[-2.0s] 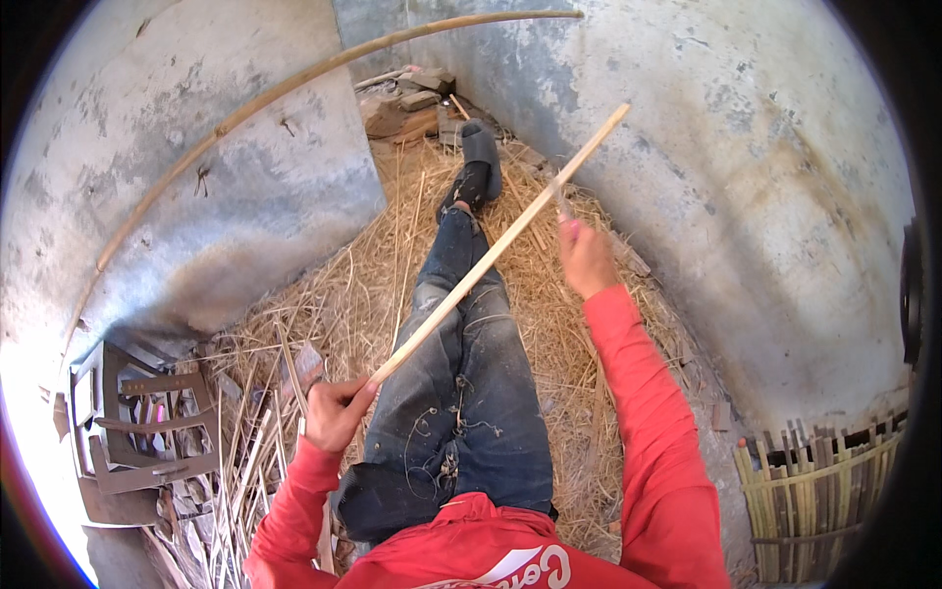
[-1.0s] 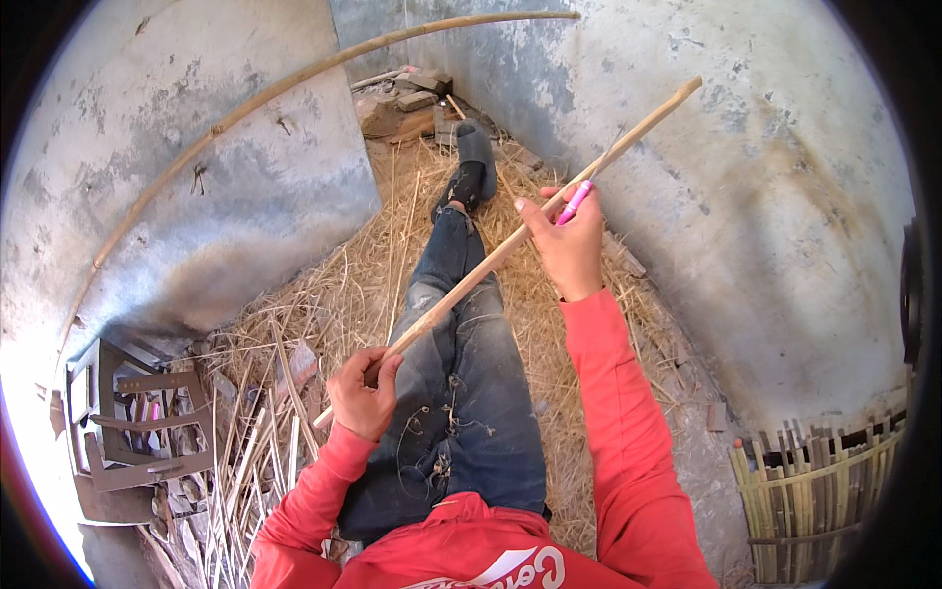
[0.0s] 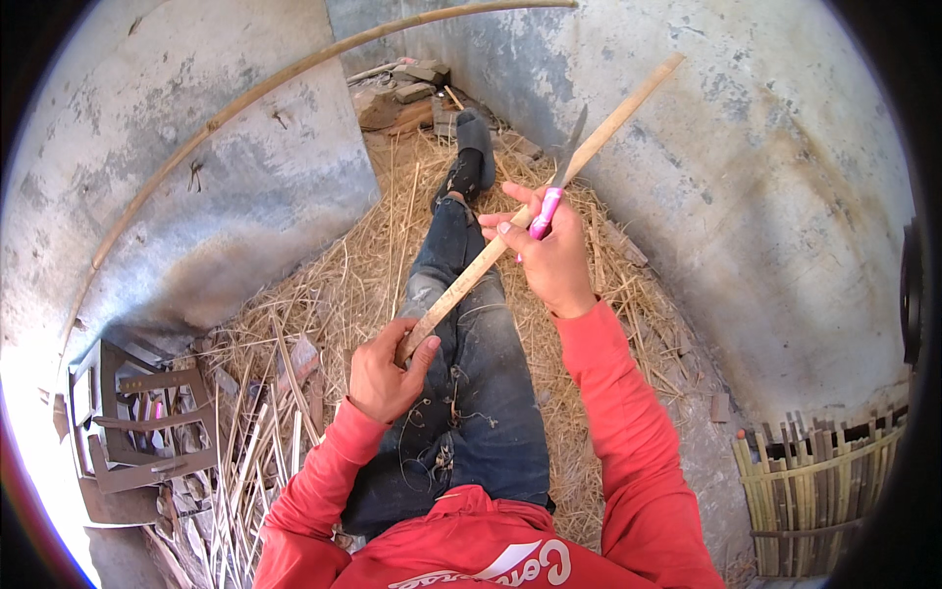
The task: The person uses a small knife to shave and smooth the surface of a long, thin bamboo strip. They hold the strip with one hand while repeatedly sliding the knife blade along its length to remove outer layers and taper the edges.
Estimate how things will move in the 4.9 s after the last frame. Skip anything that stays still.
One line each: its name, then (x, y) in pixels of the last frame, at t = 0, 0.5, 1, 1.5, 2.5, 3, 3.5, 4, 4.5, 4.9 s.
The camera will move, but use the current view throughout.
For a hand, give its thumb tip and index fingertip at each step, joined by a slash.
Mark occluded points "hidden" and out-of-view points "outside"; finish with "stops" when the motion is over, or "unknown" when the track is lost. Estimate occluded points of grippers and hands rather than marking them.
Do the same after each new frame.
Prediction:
flat bamboo strip: (515, 227) (519, 236) (513, 230) (481, 279) (447, 367) (461, 374) (452, 374) (450, 377) (456, 379) (459, 359)
small knife with pink handle: (556, 187) (675, 176) (608, 191) (525, 237) (509, 255) (585, 188) (518, 271) (523, 245) (536, 248) (585, 233)
left hand: (428, 343)/(412, 333) (344, 372)/(337, 379) (444, 333)/(440, 282) (447, 329)/(462, 308) (431, 418)/(449, 384) (435, 421)/(467, 399) (427, 419)/(463, 401) (422, 422)/(462, 410) (423, 425)/(467, 410) (412, 412)/(465, 406)
right hand: (511, 219)/(517, 197) (624, 166)/(641, 186) (553, 187)/(578, 217) (527, 252)/(534, 265) (491, 297)/(526, 309) (589, 197)/(596, 251) (509, 281)/(535, 302) (522, 248)/(546, 278) (503, 287)/(522, 293) (552, 233)/(547, 244)

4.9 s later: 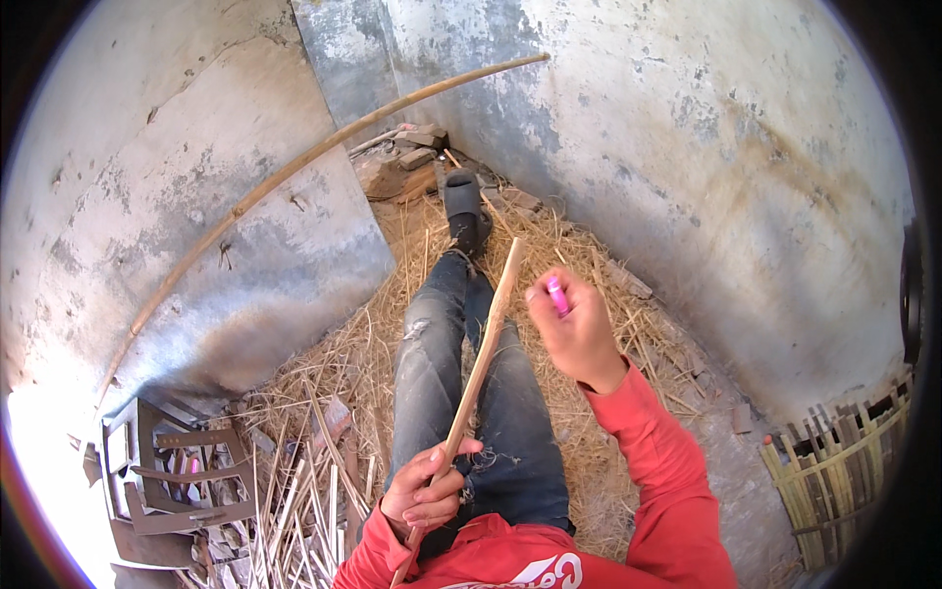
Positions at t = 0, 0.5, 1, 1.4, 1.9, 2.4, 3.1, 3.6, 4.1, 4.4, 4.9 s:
flat bamboo strip: (467, 405) (435, 379) (353, 319) (381, 284) (405, 291) (428, 298) (419, 299) (424, 302) (422, 300) (427, 303) (433, 307)
small knife with pink handle: (556, 292) (482, 249) (365, 206) (399, 249) (534, 139) (478, 235) (472, 204) (459, 242) (469, 222) (476, 225) (470, 237)
left hand: (431, 449)/(474, 443) (403, 426)/(456, 423) (343, 314)/(381, 298) (380, 270)/(396, 283) (409, 287)/(418, 305) (426, 292)/(432, 311) (416, 296)/(425, 314) (424, 302)/(436, 315) (423, 300)/(436, 314) (426, 302)/(440, 315) (434, 307)/(445, 319)
right hand: (528, 297)/(527, 305) (458, 273)/(446, 296) (363, 218)/(389, 239) (391, 256)/(423, 259) (526, 145)/(541, 169) (478, 238)/(501, 251) (469, 210)/(477, 224) (466, 236)/(480, 250) (472, 222)/(483, 246) (466, 241)/(476, 243) (463, 250)/(469, 246)

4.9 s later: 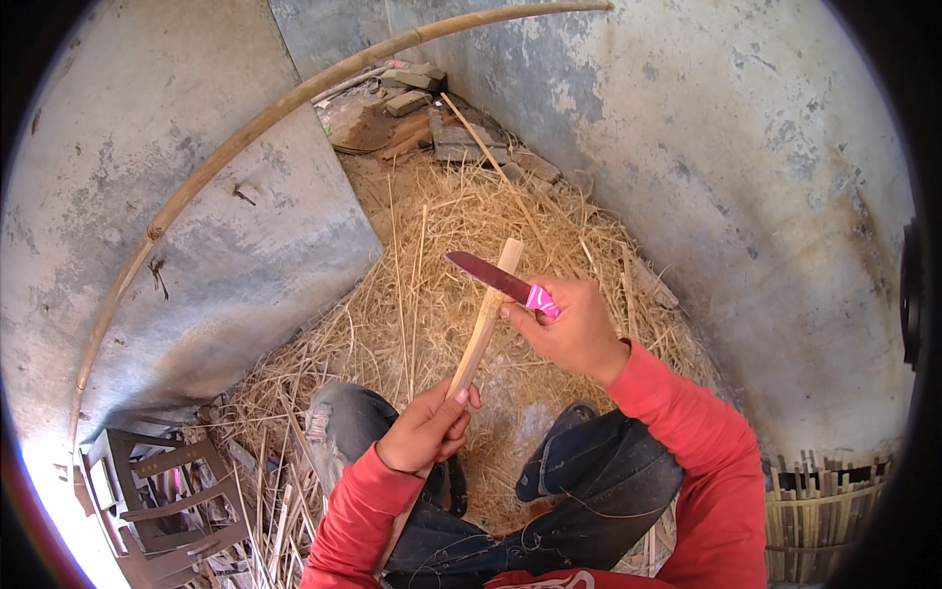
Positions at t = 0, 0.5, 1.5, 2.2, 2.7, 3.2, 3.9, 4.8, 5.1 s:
flat bamboo strip: (458, 389) (457, 388) (455, 386) (458, 393) (520, 361) (478, 336) (469, 345) (452, 343) (444, 350)
small knife with pink handle: (521, 290) (517, 289) (483, 316) (509, 286) (626, 198) (490, 343) (468, 372) (472, 379) (469, 384)
left hand: (460, 392)/(475, 405) (460, 390)/(477, 404) (453, 390)/(469, 407) (461, 394)/(474, 414) (486, 424)/(509, 411) (456, 388)/(478, 398) (443, 370)/(460, 419) (437, 359)/(444, 402) (439, 362)/(443, 408)
right hand: (510, 312)/(518, 302) (507, 314)/(520, 313) (484, 329)/(506, 341) (505, 301)/(518, 323) (607, 203)/(593, 222) (491, 357)/(520, 361) (469, 389)/(502, 382) (481, 400)/(508, 397) (476, 401)/(505, 398)

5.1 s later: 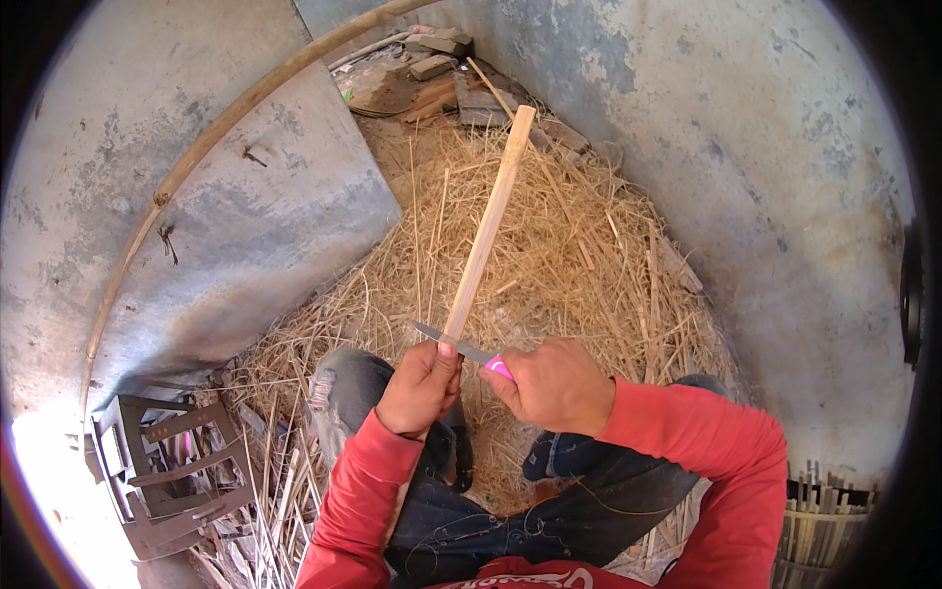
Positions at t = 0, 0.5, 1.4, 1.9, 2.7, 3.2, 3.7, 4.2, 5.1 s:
flat bamboo strip: (456, 320) (454, 325) (461, 325) (465, 330) (467, 327) (465, 324) (475, 333) (465, 328) (462, 324)
left hand: (450, 333)/(452, 381) (450, 337)/(452, 378) (457, 342)/(458, 383) (461, 344)/(480, 361) (463, 348)/(471, 376) (462, 338)/(472, 365) (467, 356)/(491, 346) (464, 345)/(476, 375) (459, 342)/(466, 371)
right hand: (487, 377)/(518, 375) (488, 371)/(519, 364) (484, 372)/(516, 361) (482, 379)/(511, 370) (485, 375)/(514, 370) (490, 360)/(515, 349) (493, 379)/(518, 371) (488, 372)/(518, 368) (490, 367)/(520, 360)

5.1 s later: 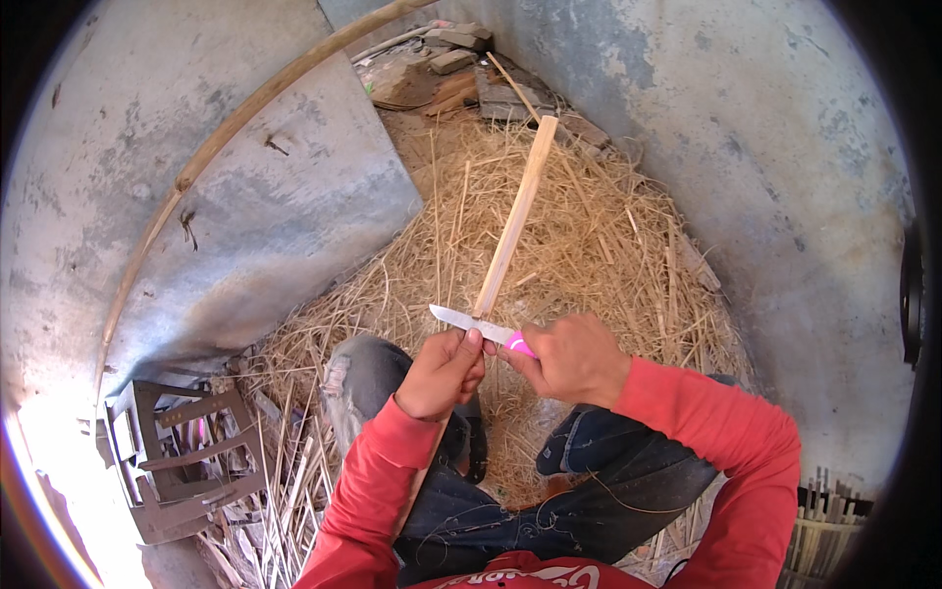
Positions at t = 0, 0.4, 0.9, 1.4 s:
left hand: (477, 329)/(483, 359) (483, 339)/(476, 370) (486, 340)/(498, 332) (468, 325)/(493, 342)

